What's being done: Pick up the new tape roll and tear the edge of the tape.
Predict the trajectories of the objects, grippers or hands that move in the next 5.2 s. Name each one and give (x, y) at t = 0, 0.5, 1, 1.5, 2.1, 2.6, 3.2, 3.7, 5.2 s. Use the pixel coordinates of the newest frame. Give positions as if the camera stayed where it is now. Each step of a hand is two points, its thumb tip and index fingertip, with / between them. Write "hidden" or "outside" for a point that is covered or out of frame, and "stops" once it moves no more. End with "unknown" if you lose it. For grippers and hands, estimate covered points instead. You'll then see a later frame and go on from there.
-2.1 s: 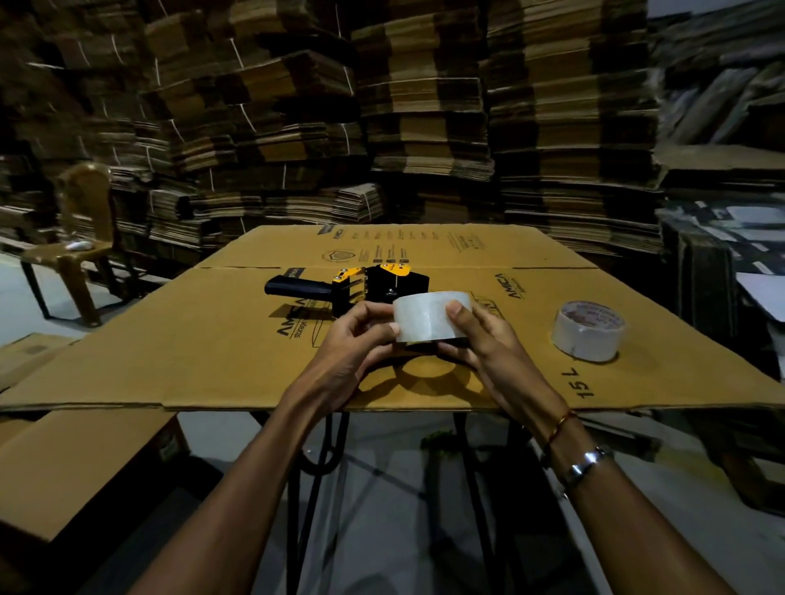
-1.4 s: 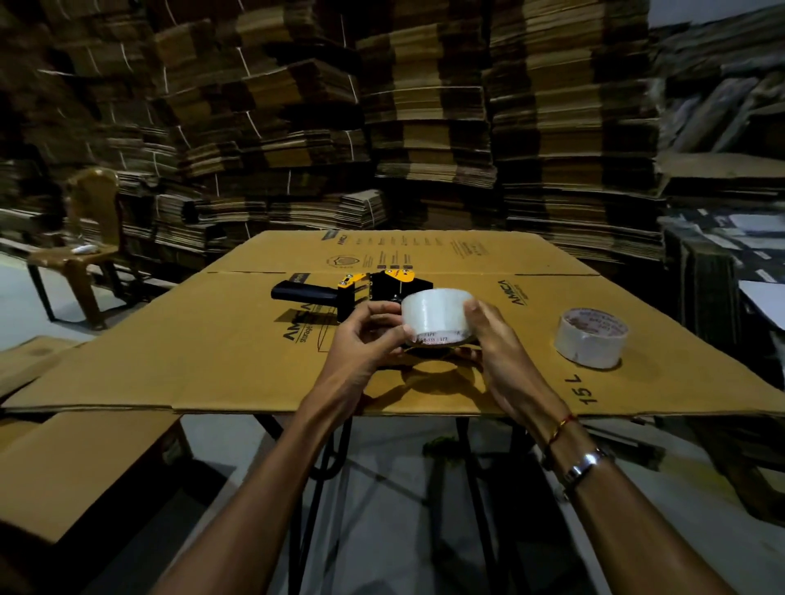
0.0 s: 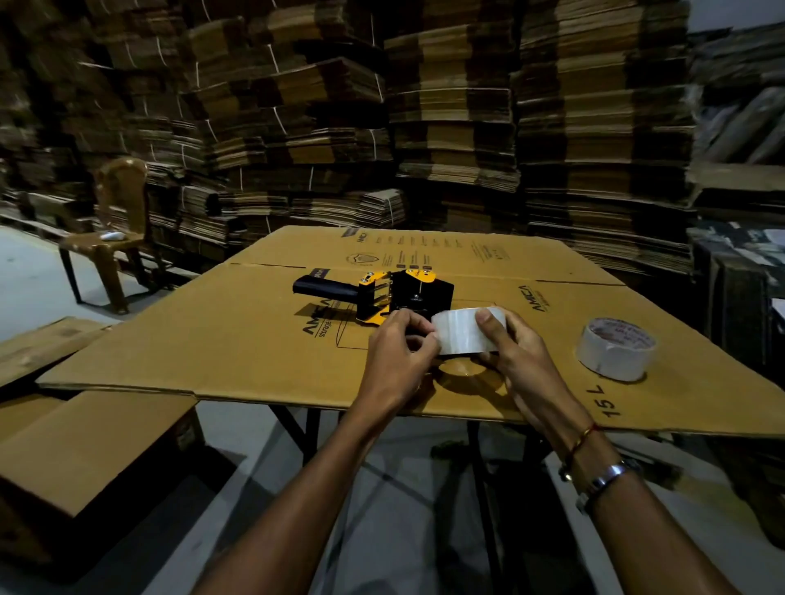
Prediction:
full clear tape roll: (469, 331) (466, 337) (459, 332) (463, 335) (463, 336) (461, 335) (463, 335) (470, 339) (478, 348)
left hand: (433, 333)/(430, 330) (449, 341)/(449, 342) (459, 348)/(452, 345) (460, 352)/(451, 343) (460, 351)/(453, 344) (457, 354)/(452, 338) (459, 353)/(456, 335) (453, 351)/(462, 333) (433, 339)/(437, 348)
right hand: (480, 312)/(474, 309) (509, 295)/(489, 302) (491, 333)/(490, 319) (481, 340)/(484, 331) (480, 341)/(487, 327) (484, 341)/(489, 326) (484, 344)/(484, 340) (515, 314)/(527, 282) (476, 359)/(497, 335)

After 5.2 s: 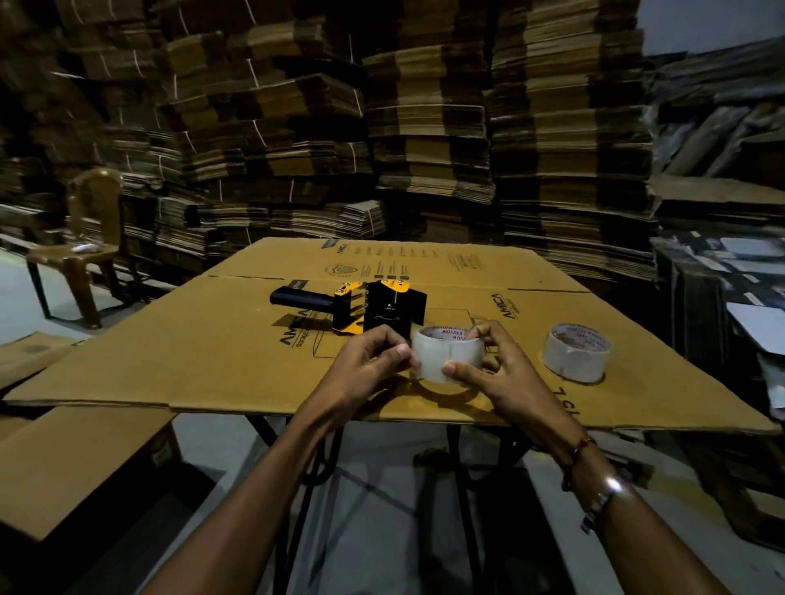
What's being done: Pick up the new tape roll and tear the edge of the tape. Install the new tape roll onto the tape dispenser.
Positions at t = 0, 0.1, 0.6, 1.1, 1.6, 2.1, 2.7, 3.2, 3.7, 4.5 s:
full clear tape roll: (446, 355) (446, 356) (437, 351) (430, 352) (407, 289) (388, 302) (389, 307) (391, 311) stops
left hand: (404, 347)/(408, 356) (403, 350)/(407, 357) (394, 351)/(398, 360) (390, 366)/(387, 373) (360, 333)/(358, 304) (390, 340)/(369, 291) (391, 345)/(374, 296) (389, 347)/(379, 301) (385, 352)/(380, 302) (382, 355)/(381, 305)
right hand: (445, 365)/(465, 342) (448, 366)/(465, 344) (441, 355)/(458, 340) (432, 362)/(449, 338) (404, 302)/(428, 281) (384, 314)/(406, 279) (382, 321)/(408, 281) (388, 325)/(403, 290) (376, 346)/(404, 288) (373, 352)/(396, 284)

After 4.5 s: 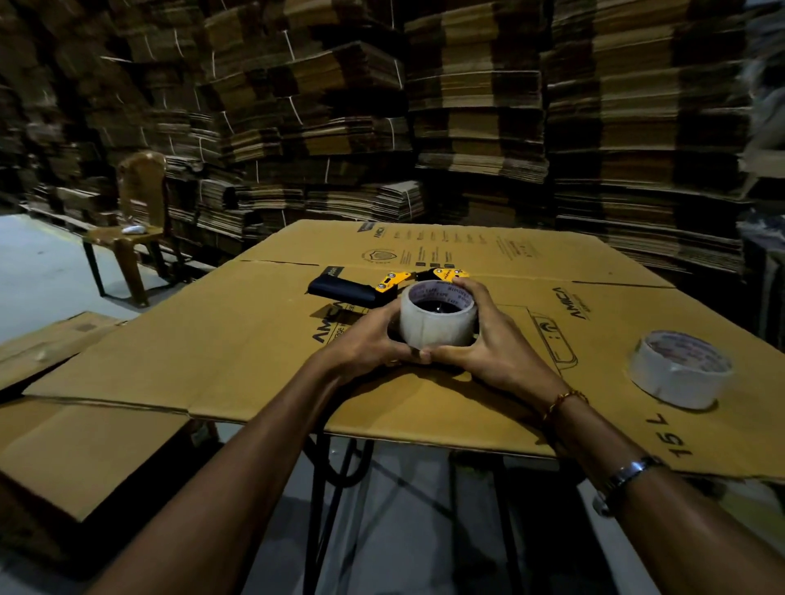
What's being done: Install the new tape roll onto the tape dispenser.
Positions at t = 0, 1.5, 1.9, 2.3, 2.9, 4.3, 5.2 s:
full clear tape roll: (438, 315) (440, 321) (439, 326) (438, 332) (438, 331) (465, 316) (468, 304)
yellow and black tape dispenser: (396, 297) (401, 298) (402, 299) (403, 298) (403, 296) (417, 329) (459, 348)
left hand: (429, 360)/(428, 300) (441, 337)/(426, 298) (437, 348)/(429, 302) (428, 360)/(429, 310) (430, 356)/(414, 292) (439, 364)/(415, 335) (408, 291)/(406, 276)
right hand: (420, 358)/(448, 277) (443, 339)/(457, 286) (441, 335)/(452, 289) (435, 345)/(450, 295) (436, 338)/(455, 294) (460, 321)/(490, 290) (465, 339)/(448, 314)

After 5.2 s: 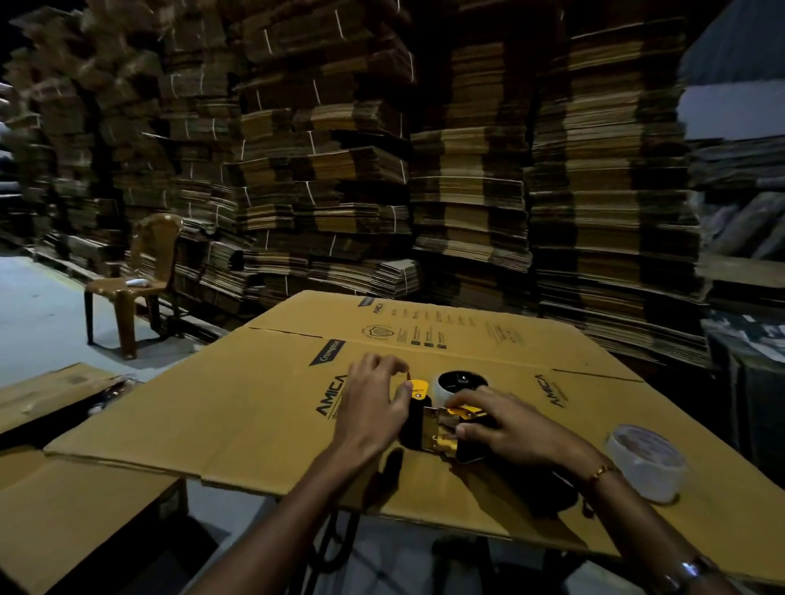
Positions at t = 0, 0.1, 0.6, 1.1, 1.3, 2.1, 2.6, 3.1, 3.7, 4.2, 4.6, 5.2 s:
full clear tape roll: (460, 391) (467, 400) (487, 423) (490, 420) (490, 420) (487, 423) (480, 420) (478, 417) (475, 416) stops
yellow and black tape dispenser: (451, 432) (458, 440) (484, 471) (490, 472) (492, 472) (485, 472) (481, 472) (471, 455) stops
left hand: (409, 376)/(408, 363) (422, 385)/(420, 367) (440, 404)/(447, 400) (469, 443)/(454, 424) (464, 443)/(455, 428) (465, 453)/(460, 437) (468, 451)/(460, 453) (464, 473)/(447, 476) (435, 476)/(421, 483) (419, 459)/(409, 471) (415, 451)/(413, 461) (414, 457)/(412, 465)
right hand: (457, 424)/(442, 399) (463, 438)/(444, 415) (498, 451)/(471, 425) (500, 428)/(491, 387) (504, 431)/(489, 410) (489, 510)/(498, 401) (499, 496)/(494, 413) (500, 484)/(496, 404) (508, 483)/(498, 402) (509, 480)/(498, 401) stops

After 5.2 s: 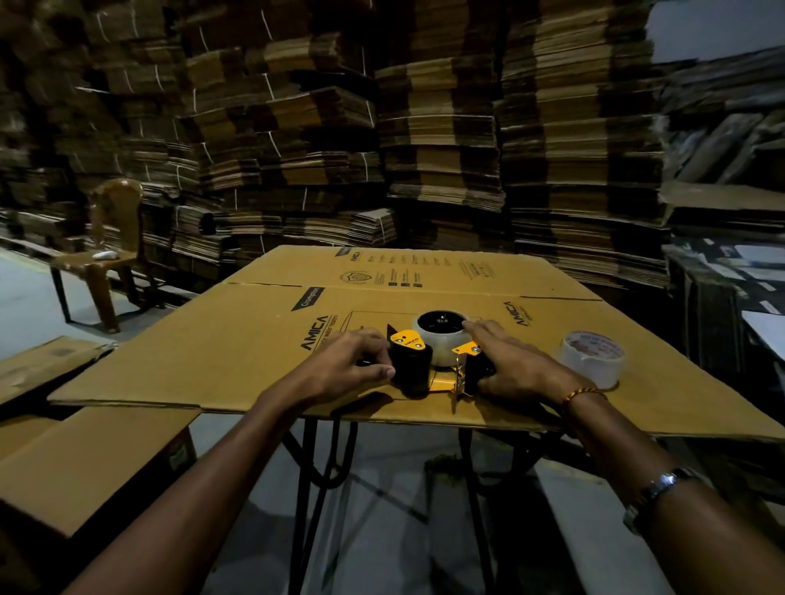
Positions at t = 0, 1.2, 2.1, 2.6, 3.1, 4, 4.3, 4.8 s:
full clear tape roll: (440, 335) (438, 332) (436, 330) (435, 331) (435, 331) (435, 332) (436, 330) (428, 305)
yellow and black tape dispenser: (442, 367) (439, 367) (447, 366) (448, 368) (448, 368) (450, 367) (449, 366) (434, 338)
left hand: (390, 370)/(388, 376) (387, 369)/(391, 371) (389, 373)/(386, 380) (381, 365)/(382, 370) (389, 357)/(388, 362) (393, 358)/(393, 356) (392, 355)/(390, 355) (382, 330)/(383, 329)
right hand: (479, 383)/(462, 318) (441, 357)/(447, 353) (461, 356)/(454, 342) (461, 354)/(453, 343) (460, 357)/(453, 344) (469, 346)/(474, 323) (462, 337)/(471, 322) (439, 313)/(460, 319)

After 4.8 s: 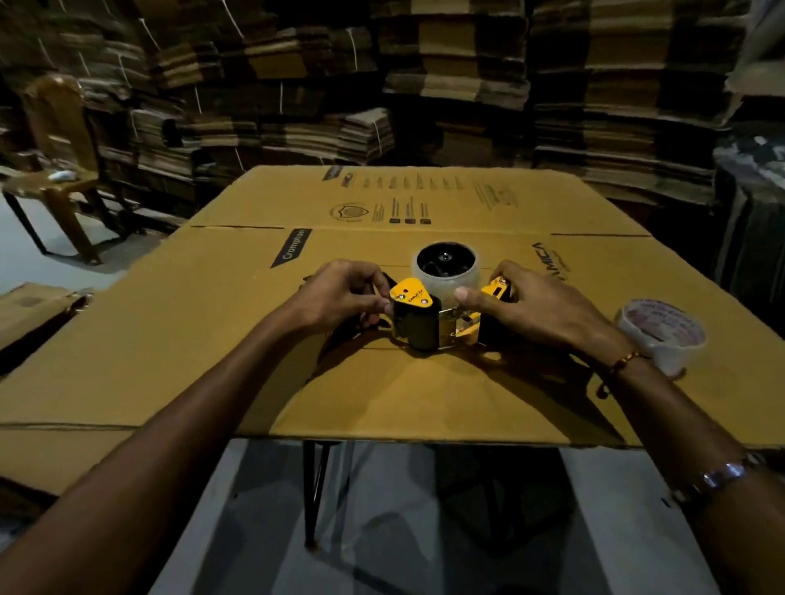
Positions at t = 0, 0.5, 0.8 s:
full clear tape roll: (445, 271) (490, 211) (501, 214)
yellow and black tape dispenser: (454, 315) (492, 270) (499, 279)
left hand: (385, 304)/(386, 301) (404, 276)/(419, 276) (407, 278)/(424, 284)
right hand: (464, 290)/(486, 285) (505, 237)/(539, 241) (517, 271)/(550, 260)

